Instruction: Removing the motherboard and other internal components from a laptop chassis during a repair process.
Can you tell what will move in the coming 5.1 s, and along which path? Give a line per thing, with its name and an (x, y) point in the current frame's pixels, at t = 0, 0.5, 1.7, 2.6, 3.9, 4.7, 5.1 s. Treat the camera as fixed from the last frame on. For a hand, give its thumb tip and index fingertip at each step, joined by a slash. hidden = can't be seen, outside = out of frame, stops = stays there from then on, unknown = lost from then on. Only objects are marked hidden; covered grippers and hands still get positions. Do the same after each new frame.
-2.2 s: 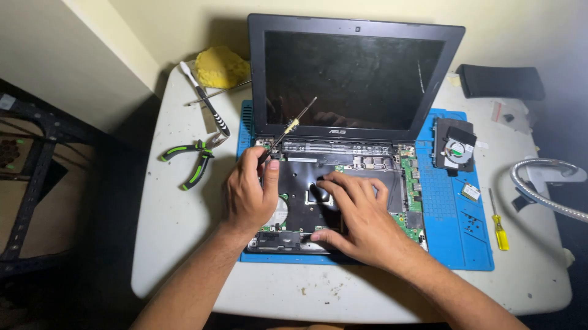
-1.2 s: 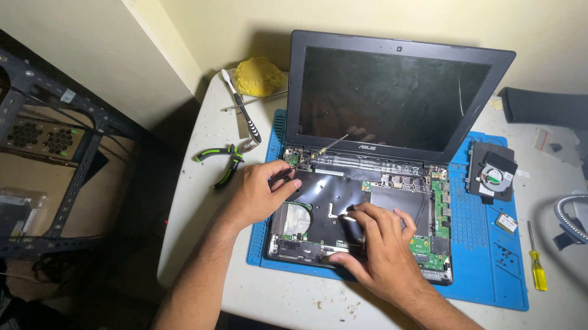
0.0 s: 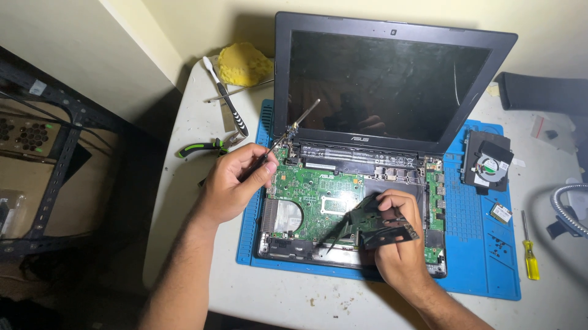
black-handled precision screwdriver: (280, 140) (275, 143) (302, 169) (262, 126) (297, 155) (286, 140) (255, 129)
left hand: (273, 165)/(274, 170) (268, 163)/(259, 163) (279, 186)/(278, 181) (274, 171)/(253, 168) (283, 190)/(277, 181) (280, 188)/(275, 175) (266, 176)/(245, 168)
right hand: (392, 219)/(380, 210) (387, 226)/(392, 215) (387, 223)/(394, 215) (386, 227)/(393, 216) (379, 215)/(393, 216) (377, 216)/(392, 216) (382, 229)/(383, 209)

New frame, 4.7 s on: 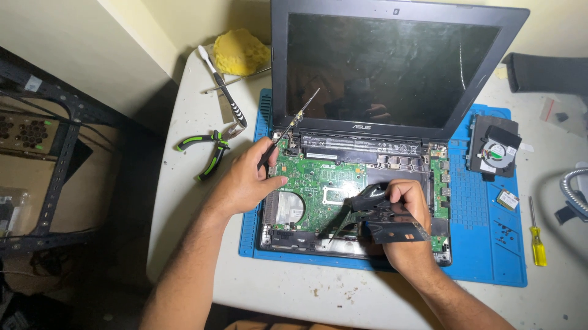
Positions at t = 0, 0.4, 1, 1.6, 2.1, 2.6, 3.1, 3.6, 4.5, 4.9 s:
black-handled precision screwdriver: (285, 131) (252, 121) (262, 129) (274, 132) (274, 132) (272, 134) (271, 136) (278, 132) (277, 134) (294, 212)
left hand: (279, 180)/(274, 167) (265, 168)/(243, 161) (269, 178)/(257, 166) (277, 201)/(266, 165) (275, 197)/(262, 165) (276, 196)/(263, 168) (275, 198)/(261, 170) (274, 197)/(263, 167) (277, 199)/(256, 172) (272, 237)/(276, 221)
right hand: (379, 206)/(395, 206) (385, 219)/(385, 200) (377, 201)/(384, 184) (387, 196)/(395, 191) (384, 196)/(396, 189) (374, 205)/(390, 201) (382, 202)/(394, 189) (347, 241)/(360, 206) (343, 239)/(369, 212) (341, 238)/(367, 211)

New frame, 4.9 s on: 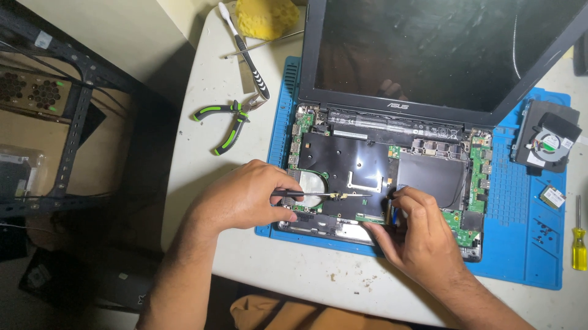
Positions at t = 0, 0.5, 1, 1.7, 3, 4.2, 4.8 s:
black-handled precision screwdriver: (317, 194) (333, 197) (335, 192) (314, 192) (307, 185) (266, 163) (225, 154)
green motherboard with black insulating sheet: (343, 171) (343, 171) (344, 171) (348, 172) (346, 172) (339, 192) (329, 191)
left hand: (292, 219)/(297, 202) (307, 218)/(306, 211) (311, 216)/(303, 210) (319, 238)/(305, 201) (318, 241)/(298, 203) (298, 229)/(275, 200) (277, 186)/(255, 192)
right hand: (366, 226)/(398, 199) (368, 230)/(405, 206) (373, 222)/(398, 211) (377, 224)/(372, 218) (375, 219)/(362, 214) (373, 245)/(366, 243) (369, 254)/(361, 247)

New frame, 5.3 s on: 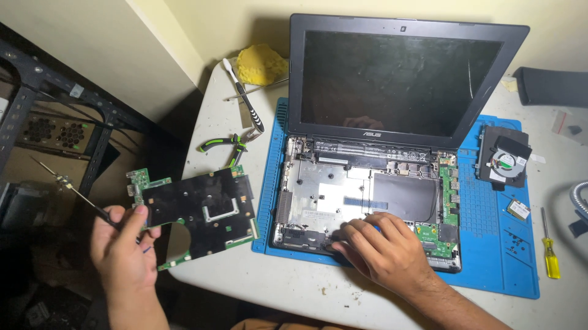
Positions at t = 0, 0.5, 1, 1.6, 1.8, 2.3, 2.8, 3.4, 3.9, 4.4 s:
black-handled precision screwdriver: (84, 199) (112, 194) (151, 192) (171, 185) (174, 184) (235, 178) (272, 160) (293, 148) (334, 156) (334, 156)
green motherboard with black insulating sheet: (196, 209) (209, 225) (226, 237) (230, 237) (232, 235) (236, 239) stops
left hand: (141, 210)/(124, 222) (162, 212)/(144, 220) (186, 217)/(171, 221) (203, 220)/(182, 212) (206, 221)/(180, 208) (223, 197)/(220, 191) (244, 187)/(245, 175) (260, 173)/(259, 160) (337, 171)/(343, 138) (367, 174)/(376, 145)
right hand: (333, 241)/(348, 229) (336, 243)/(347, 234) (334, 247)/(347, 239) (334, 247)/(347, 238) (330, 263)/(345, 239) (338, 258)/(349, 240) (345, 255)/(357, 245) (349, 268)/(363, 256) (363, 257)/(358, 258) (364, 256)/(360, 258)

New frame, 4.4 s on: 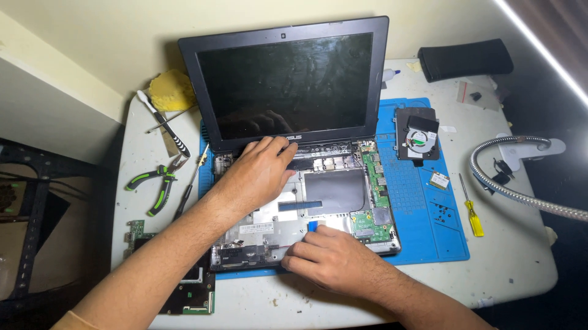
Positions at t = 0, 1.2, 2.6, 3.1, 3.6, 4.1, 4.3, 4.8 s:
long black laptop battery: (297, 152) (294, 152) (296, 150) (295, 147) (263, 139) (117, 149) (97, 150) (161, 133)
left hand: (295, 176)/(296, 146) (276, 161)/(288, 154) (287, 154)/(292, 146) (282, 148)/(290, 140) (237, 152)/(242, 150) (68, 171)/(113, 148) (83, 174)/(88, 153) (150, 156)/(149, 131)

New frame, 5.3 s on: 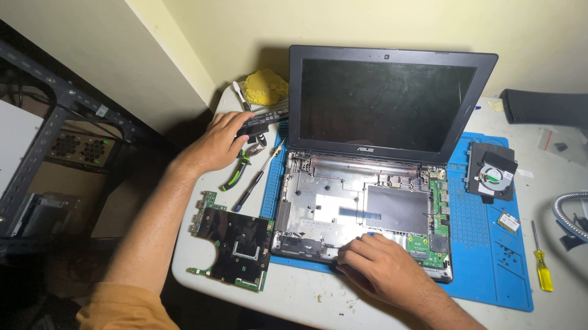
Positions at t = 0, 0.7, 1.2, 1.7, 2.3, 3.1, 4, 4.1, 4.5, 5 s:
thin black antenna wire: (430, 207) (430, 207) (430, 207) (430, 207) (414, 139) (364, 158) hidden hidden hidden hidden
left hand: (245, 137)/(253, 115) (256, 140)/(257, 114) (313, 162)/(316, 161) (398, 182)/(414, 171) (414, 137)/(418, 140) (315, 152)/(316, 149) (288, 88)/(281, 82) (289, 89)/(279, 83) (287, 80)/(272, 93) (292, 64)/(289, 55)
right hand: (341, 268)/(349, 264) (341, 265)/(349, 264) (341, 265)/(351, 265) (346, 262)/(353, 263) (346, 265)/(352, 264) (342, 261)/(351, 262) (363, 268)/(352, 263) (373, 280)/(361, 262) (403, 281)/(411, 243) (406, 272)/(414, 252)

